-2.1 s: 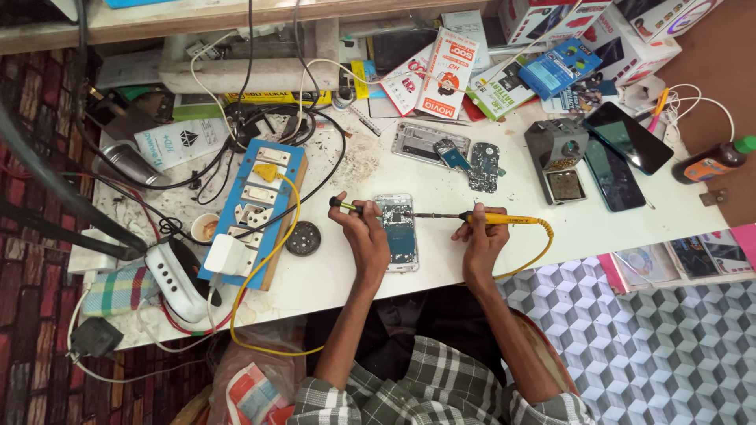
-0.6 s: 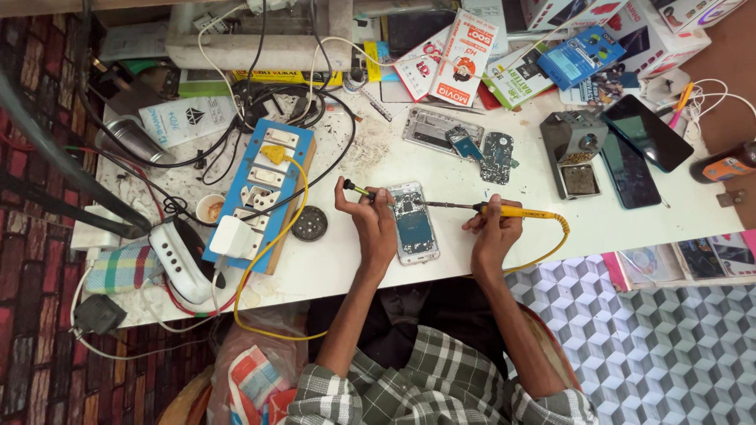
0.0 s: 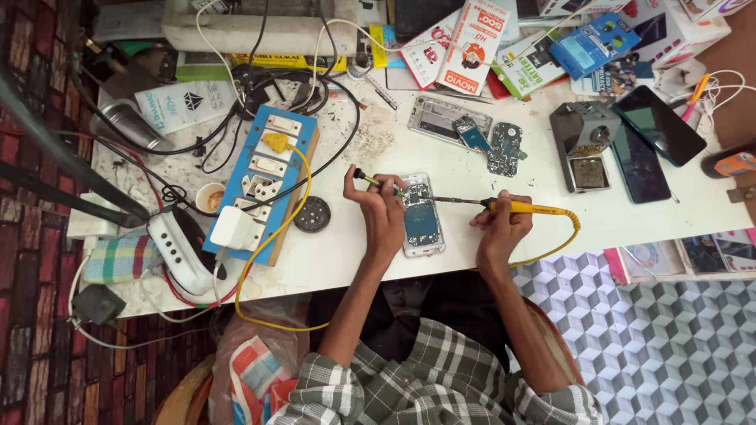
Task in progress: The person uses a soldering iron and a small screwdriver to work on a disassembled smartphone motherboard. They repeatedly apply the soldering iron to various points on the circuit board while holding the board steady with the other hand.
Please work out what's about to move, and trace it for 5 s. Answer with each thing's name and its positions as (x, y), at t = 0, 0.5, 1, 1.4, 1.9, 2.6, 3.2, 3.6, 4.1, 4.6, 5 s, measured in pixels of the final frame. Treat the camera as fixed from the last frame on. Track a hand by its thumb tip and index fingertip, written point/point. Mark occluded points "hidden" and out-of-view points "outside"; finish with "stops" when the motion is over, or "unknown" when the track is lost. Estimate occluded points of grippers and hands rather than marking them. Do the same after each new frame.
small green and black screwdriver: (373, 181) (372, 176) (376, 168) (373, 165) (371, 169) stops
left hand: (388, 182)/(361, 164) (386, 178)/(358, 156) (387, 170)/(367, 147) (384, 170)/(363, 145) (384, 173)/(355, 148) (381, 179)/(360, 153) (388, 171)/(356, 150) (385, 174)/(362, 152) stops

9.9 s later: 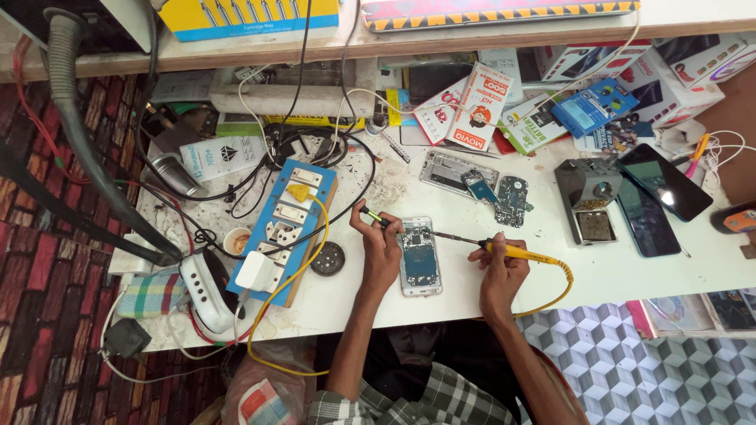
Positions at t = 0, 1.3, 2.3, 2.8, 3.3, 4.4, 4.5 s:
right hand: (500, 236)/(493, 247) (497, 237)/(491, 251) (498, 233)/(491, 243) (500, 233)/(491, 245) (500, 233)/(494, 247) (516, 235)/(504, 241) (521, 236)/(508, 242)

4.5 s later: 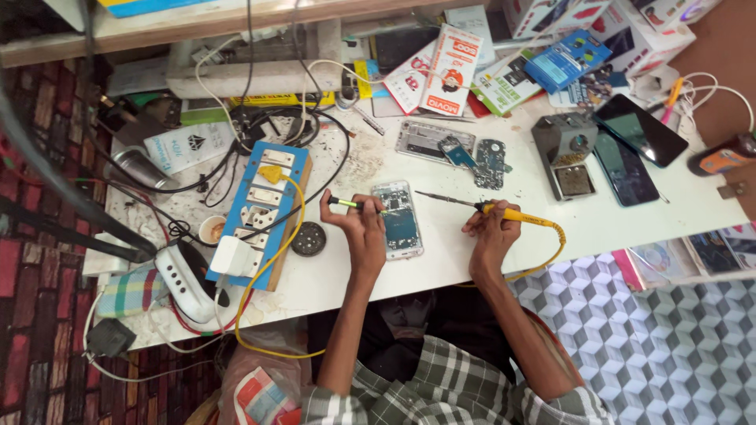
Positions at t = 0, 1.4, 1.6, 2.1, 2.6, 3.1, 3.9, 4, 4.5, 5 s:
yellow soldering iron: (496, 211) (509, 212) (506, 211) (504, 221) (510, 228) (501, 222) stops
small green and black screwdriver: (347, 203) (382, 225) (397, 230) (377, 216) (349, 214) (347, 201) (373, 205) (374, 206) (372, 209) (370, 211)
opened white smartphone with exposed motherboard: (398, 221) (407, 224) (416, 229) (406, 226) stops
left hand: (374, 203)/(341, 188) (408, 258)/(374, 215) (396, 261)/(392, 219) (383, 246)/(369, 200) (357, 201)/(350, 185) (355, 193)/(355, 177) (388, 207)/(368, 186) (388, 208)/(367, 187) (388, 212)/(370, 191) (385, 213)/(370, 195)
right hand: (503, 200)/(491, 207) (514, 197)/(503, 210) (509, 197)/(501, 209) (506, 204)/(503, 217) (510, 212)/(507, 224) (503, 208)/(498, 219) stops

